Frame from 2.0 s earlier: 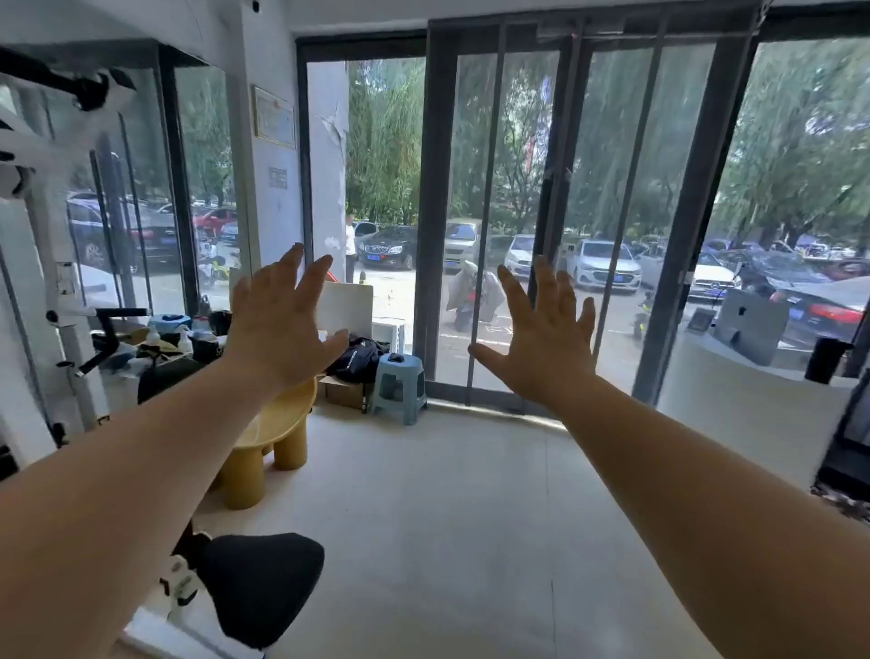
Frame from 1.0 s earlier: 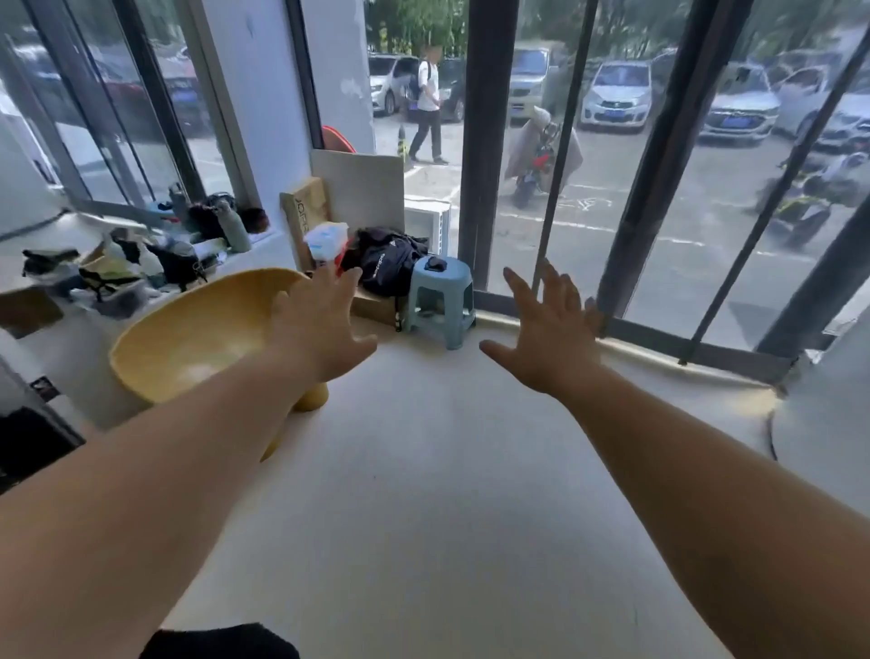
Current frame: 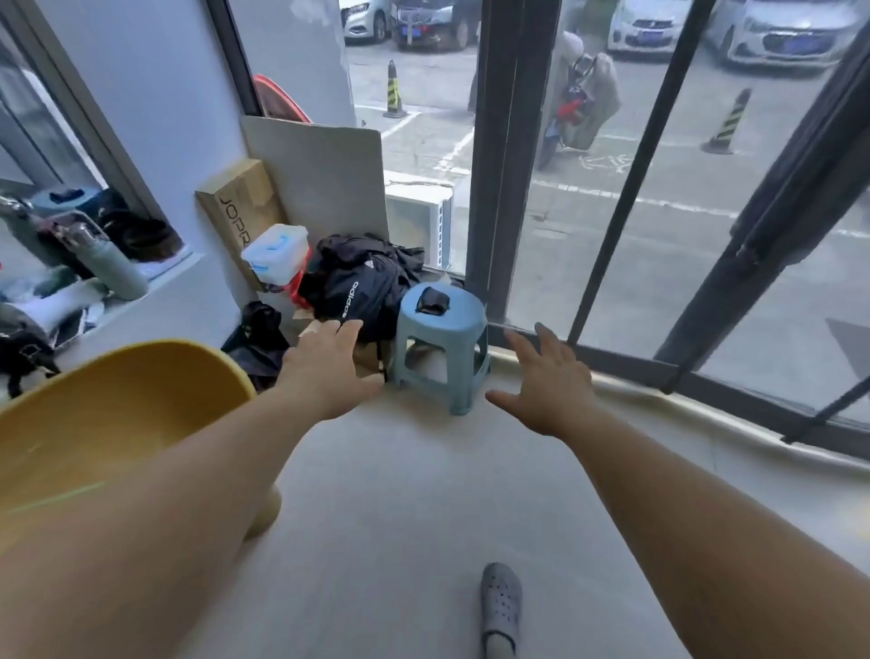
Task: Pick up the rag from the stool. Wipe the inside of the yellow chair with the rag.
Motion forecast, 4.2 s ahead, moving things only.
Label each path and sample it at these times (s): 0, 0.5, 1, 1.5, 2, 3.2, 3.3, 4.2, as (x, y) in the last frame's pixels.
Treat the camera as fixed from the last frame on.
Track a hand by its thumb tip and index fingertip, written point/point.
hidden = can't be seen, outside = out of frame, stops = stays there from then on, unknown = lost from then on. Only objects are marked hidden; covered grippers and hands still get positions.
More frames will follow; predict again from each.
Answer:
brown-green rag with black trim: (434, 300) (434, 300) (434, 300) (431, 297) (432, 292) (265, 316) (225, 346) outside
left hand: (384, 374)/(357, 319) (418, 274)/(395, 254) (412, 256)/(400, 257) (423, 296)/(419, 301) (423, 292)/(423, 290) (206, 315)/(216, 315) (156, 348)/(167, 350) outside
right hand: (486, 390)/(510, 326) (476, 282)/(481, 252) (449, 245)/(459, 243) (443, 288)/(442, 286) (443, 283)/(443, 286) (281, 287)/(287, 293) (241, 306)/(256, 305) outside

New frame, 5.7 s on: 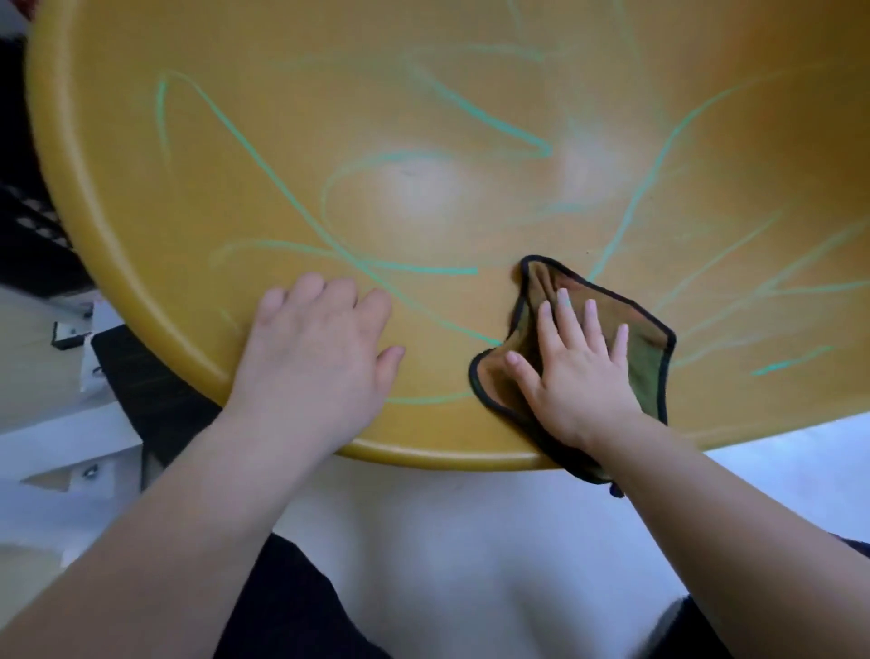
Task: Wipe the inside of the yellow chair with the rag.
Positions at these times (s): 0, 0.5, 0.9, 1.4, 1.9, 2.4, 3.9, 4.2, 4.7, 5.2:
brown-green rag with black trim: (576, 364) (526, 322) (603, 285) (558, 338) (508, 357) (472, 333) (542, 223) (444, 331) (424, 334) (513, 265)
left hand: (394, 354)/(361, 331) (386, 373)/(354, 377) (392, 372)/(355, 366) (391, 364)/(362, 363) (387, 363)/(359, 366) (379, 362)/(357, 375) (332, 359)/(314, 354) (345, 369)/(327, 365) (345, 349)/(331, 350) (311, 349)/(297, 335)
right hand: (511, 348)/(544, 301) (451, 345)/(474, 288) (517, 312)/(565, 242) (509, 370)/(523, 298) (462, 420)/(460, 342) (414, 382)/(422, 310) (475, 246)/(517, 201) (437, 394)/(400, 330) (377, 401)/(364, 328) (439, 299)/(476, 239)

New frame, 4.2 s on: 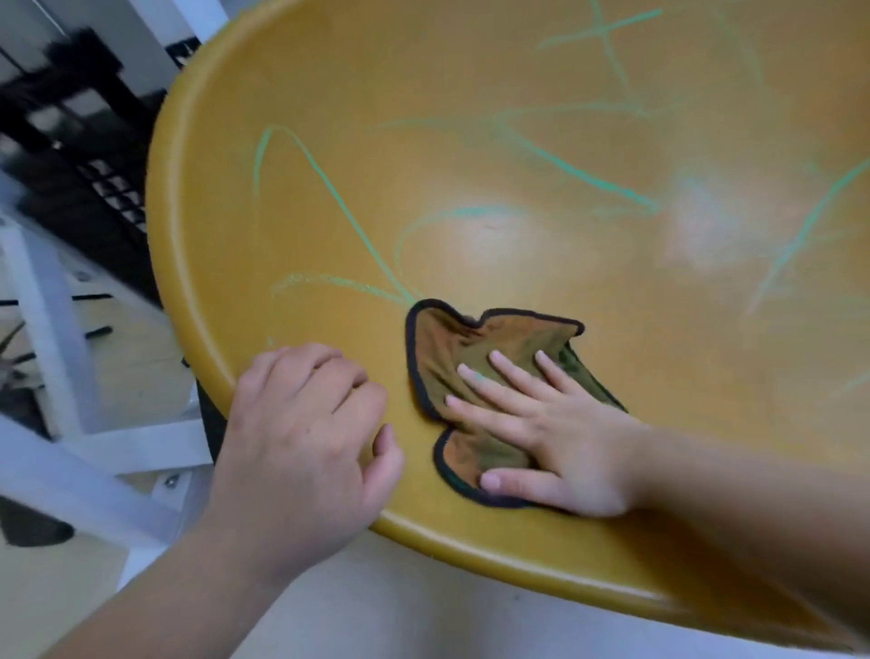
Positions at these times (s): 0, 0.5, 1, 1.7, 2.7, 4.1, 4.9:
brown-green rag with black trim: (503, 394) (479, 394) (600, 329) (592, 358) (718, 296) (520, 325) (381, 380)
left hand: (377, 418)/(361, 411) (373, 394)/(360, 393) (343, 390)/(334, 373) (344, 384)/(333, 358) (331, 374)/(325, 350) (311, 362)/(311, 343) (290, 382)/(309, 359)
right hand: (484, 470)/(453, 386) (411, 463)/(415, 378) (504, 358)/(559, 298) (495, 400)/(552, 330) (621, 343)/(669, 286) (462, 358)/(489, 305) (342, 436)/(349, 359)

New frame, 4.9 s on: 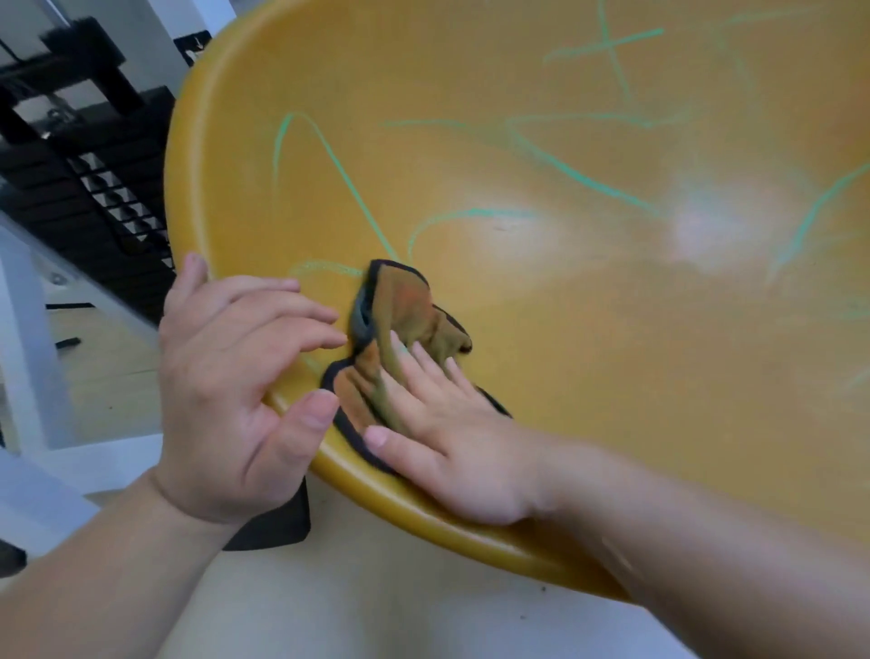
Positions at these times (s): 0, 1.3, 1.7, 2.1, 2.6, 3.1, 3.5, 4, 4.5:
brown-green rag with black trim: (404, 370) (446, 344) (401, 291) (355, 238) (342, 245) (489, 289) (309, 215) (385, 265) (511, 314)
left hand: (333, 352)/(334, 343) (222, 301)/(160, 215) (216, 280)/(155, 211) (199, 269)/(157, 212) (191, 257)/(167, 188) (199, 258)/(171, 187) (195, 258)/(167, 186) (193, 259)/(168, 188) (221, 255)/(164, 163)
right hand: (366, 426)/(368, 350) (424, 391)/(430, 306) unknown

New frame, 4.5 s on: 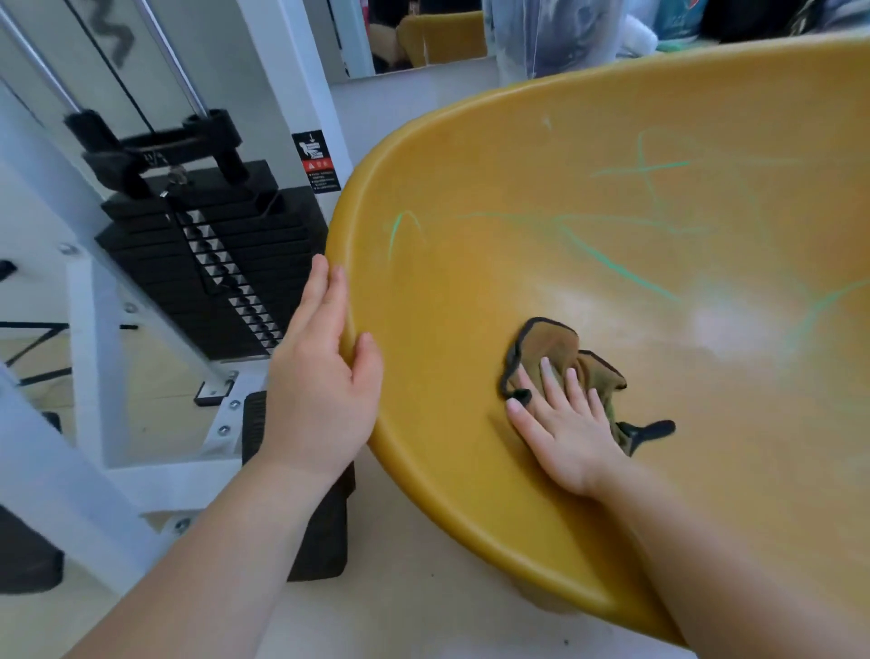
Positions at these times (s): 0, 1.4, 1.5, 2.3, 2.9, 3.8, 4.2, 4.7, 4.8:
brown-green rag with black trim: (564, 385) (439, 298) (402, 301) (489, 343) (461, 429) (441, 263) (416, 293) (477, 315) (509, 296)
left hand: (359, 328)/(329, 258) (384, 244)/(341, 197) (372, 250)/(334, 200) (411, 268)/(340, 206) (400, 261)/(337, 205) (347, 252)/(328, 206) (354, 254)/(329, 208) (387, 265)/(339, 204) (388, 267)/(337, 206)
right hand: (512, 401)/(517, 362) (381, 277)/(423, 235) (348, 298)/(378, 233) (453, 362)/(453, 301) (427, 463)/(415, 379) (382, 260)/(421, 220) (364, 288)/(392, 232) (430, 313)/(451, 270) (461, 284)/(494, 252)

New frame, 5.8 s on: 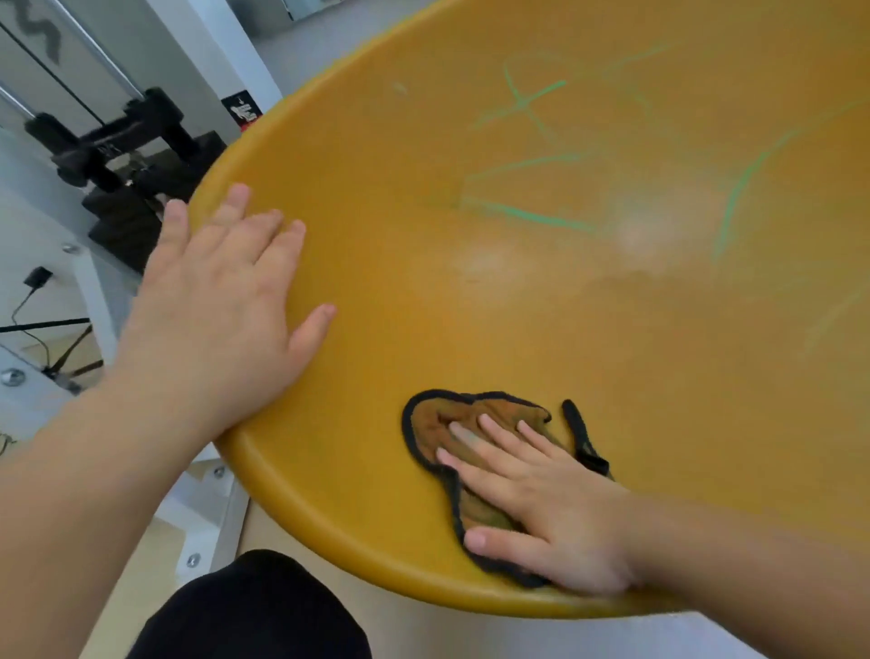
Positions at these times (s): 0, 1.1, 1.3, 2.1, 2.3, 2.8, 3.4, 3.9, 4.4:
brown-green rag with black trim: (492, 469) (504, 396) (509, 457) outside outside (806, 530) (644, 462) (720, 398) (843, 432)
left hand: (334, 300)/(285, 236) (366, 398)/(368, 321) (428, 428)/(414, 347) (547, 492)/(541, 360) (554, 502)/(552, 367) (549, 502)/(549, 372) (509, 475)/(507, 360) (509, 456)/(502, 371) (505, 450)/(494, 377)
right hand: (466, 525)/(439, 439) (443, 436)/(459, 373) (457, 506)/(457, 435) (869, 490)/outside (815, 397)/outside (756, 607)/(745, 456) (607, 503)/(582, 434) (632, 413)/(659, 354) (725, 419)/(750, 375)

